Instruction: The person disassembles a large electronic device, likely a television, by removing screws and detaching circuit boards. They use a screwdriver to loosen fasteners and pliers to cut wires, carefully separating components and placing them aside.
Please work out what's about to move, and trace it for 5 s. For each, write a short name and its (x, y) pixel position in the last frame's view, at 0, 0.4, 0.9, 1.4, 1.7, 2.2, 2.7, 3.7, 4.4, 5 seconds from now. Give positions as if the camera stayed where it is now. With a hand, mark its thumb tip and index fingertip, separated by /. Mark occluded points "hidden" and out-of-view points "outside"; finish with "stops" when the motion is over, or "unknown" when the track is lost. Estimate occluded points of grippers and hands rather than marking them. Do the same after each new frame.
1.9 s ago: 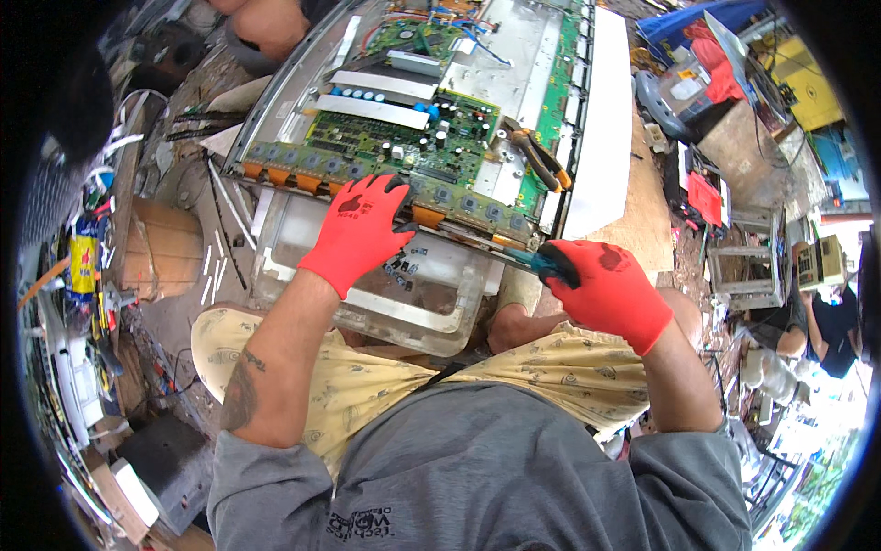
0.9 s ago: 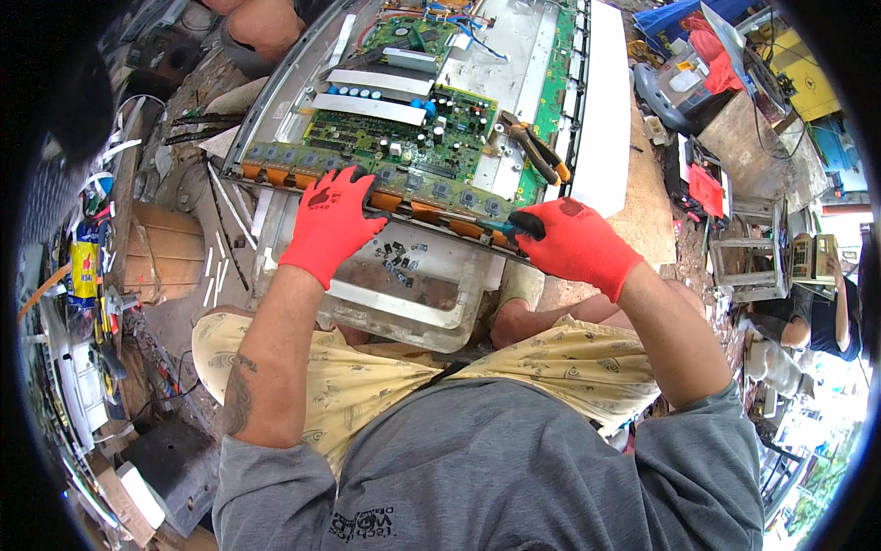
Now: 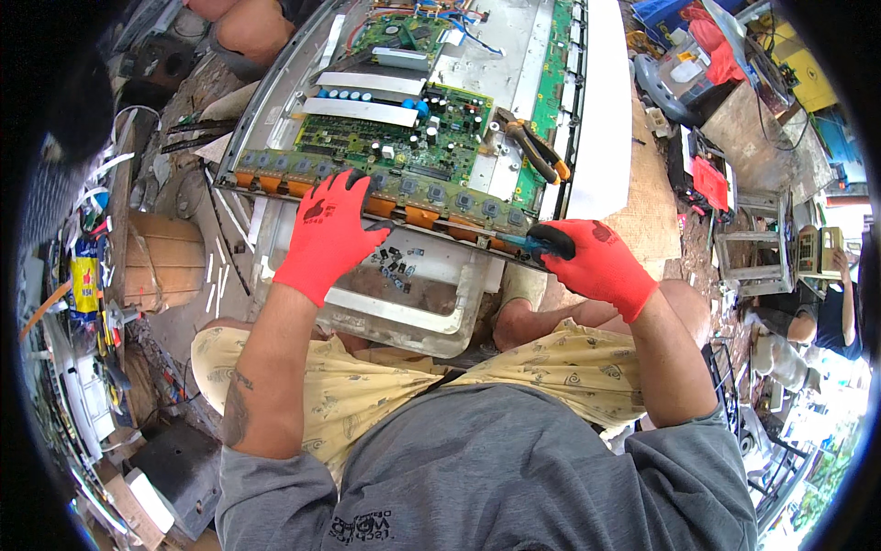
teal-handled screwdriver: (507, 238) (519, 237) (572, 201) (578, 207) (575, 206) (571, 208) (566, 209) (569, 212) (557, 212) (541, 216)
left hand: (379, 228)/(364, 181) (421, 234)/(406, 215) (419, 232)/(402, 218) (421, 232)/(408, 213) (418, 228)/(409, 205) (414, 232)/(402, 215) (426, 232)/(412, 217) (417, 224)/(404, 216) (388, 224)/(385, 214) (404, 235)/(398, 217)
right hand: (546, 257)/(542, 244) (561, 257)/(559, 241) (608, 238)/(612, 220) (612, 248)/(617, 216) (608, 245)/(613, 216) (605, 245)/(610, 215) (602, 245)/(605, 215) (602, 245)/(607, 217) (595, 246)/(599, 219) (577, 242)/(586, 230)

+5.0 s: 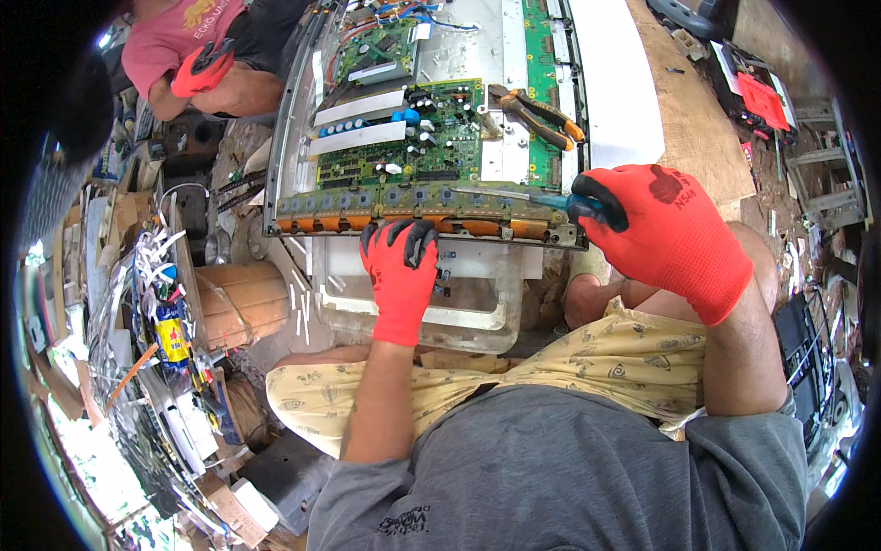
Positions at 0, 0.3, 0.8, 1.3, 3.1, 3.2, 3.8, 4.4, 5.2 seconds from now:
teal-handled screwdriver: (540, 198) (536, 203) (545, 204) (545, 205) (516, 215) (516, 214) (518, 219) (537, 213) (539, 220)
left hand: (432, 242)/(423, 227) (432, 236)/(418, 227) (431, 232)/(410, 233) (429, 229)/(422, 233) (444, 230)/(426, 232) (444, 232)/(425, 233) (437, 228)/(426, 229) (431, 231)/(413, 207) (421, 229)/(406, 216)
right hand: (588, 218)/(598, 200) (583, 222)/(598, 207) (595, 228)/(601, 205) (595, 230)/(600, 201) (558, 228)/(567, 215) (559, 228)/(568, 214) (563, 237)/(571, 219) (586, 232)/(585, 208) (587, 235)/(594, 221)

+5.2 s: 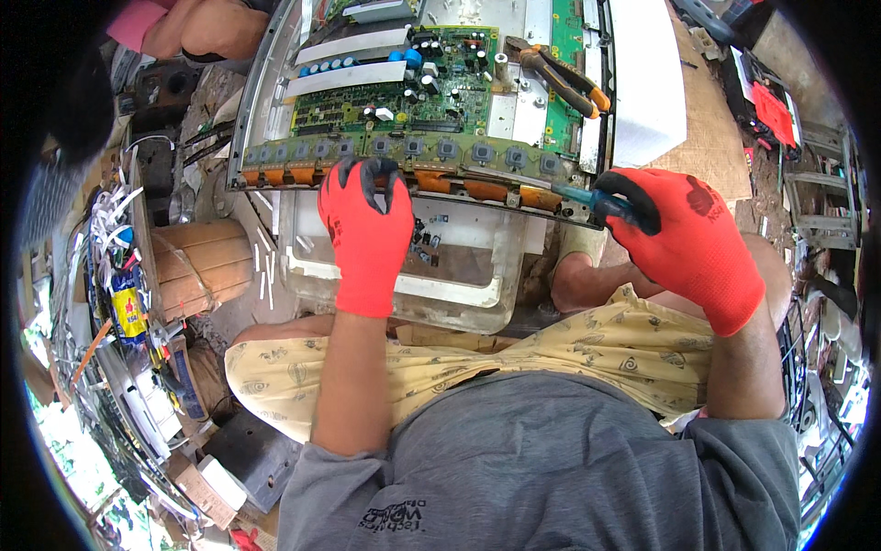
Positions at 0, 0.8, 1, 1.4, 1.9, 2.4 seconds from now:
left hand: (411, 185)/(394, 169) (449, 185)/(407, 180) (447, 186)/(411, 182) (446, 184)/(416, 183) (440, 184)/(417, 181) (434, 183)/(421, 183)

